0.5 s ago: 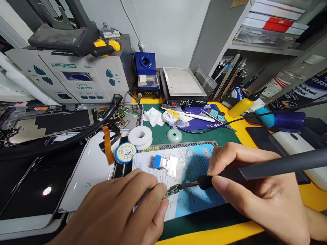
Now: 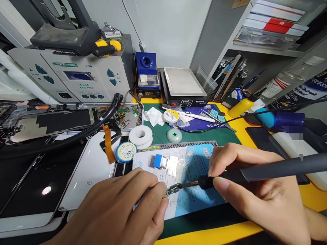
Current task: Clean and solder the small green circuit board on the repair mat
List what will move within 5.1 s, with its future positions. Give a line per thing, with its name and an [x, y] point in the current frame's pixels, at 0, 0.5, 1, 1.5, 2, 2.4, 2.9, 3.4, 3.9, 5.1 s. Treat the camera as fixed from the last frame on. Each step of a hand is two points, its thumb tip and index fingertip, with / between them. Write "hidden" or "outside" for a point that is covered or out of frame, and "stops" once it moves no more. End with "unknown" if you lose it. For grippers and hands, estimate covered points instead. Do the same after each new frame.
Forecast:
dark grey soldering iron: [252, 173] [251, 175] [251, 175] [250, 176] [263, 163] [253, 146] [242, 149] [240, 150] [242, 151] [244, 149]
left hand: [159, 193]/[166, 191] [158, 196]/[164, 194] [169, 203]/[168, 187] [158, 195]/[165, 192] [157, 196]/[163, 193] [156, 190]/[164, 190] [157, 193]/[164, 192] stops
right hand: [215, 177]/[220, 187] [211, 179]/[216, 187] [209, 177]/[214, 185] [208, 178]/[217, 188] [215, 163]/[225, 176] [216, 164]/[220, 166] [193, 164]/[215, 168] [192, 164]/[211, 168] [197, 171]/[213, 170] [196, 165]/[214, 168]

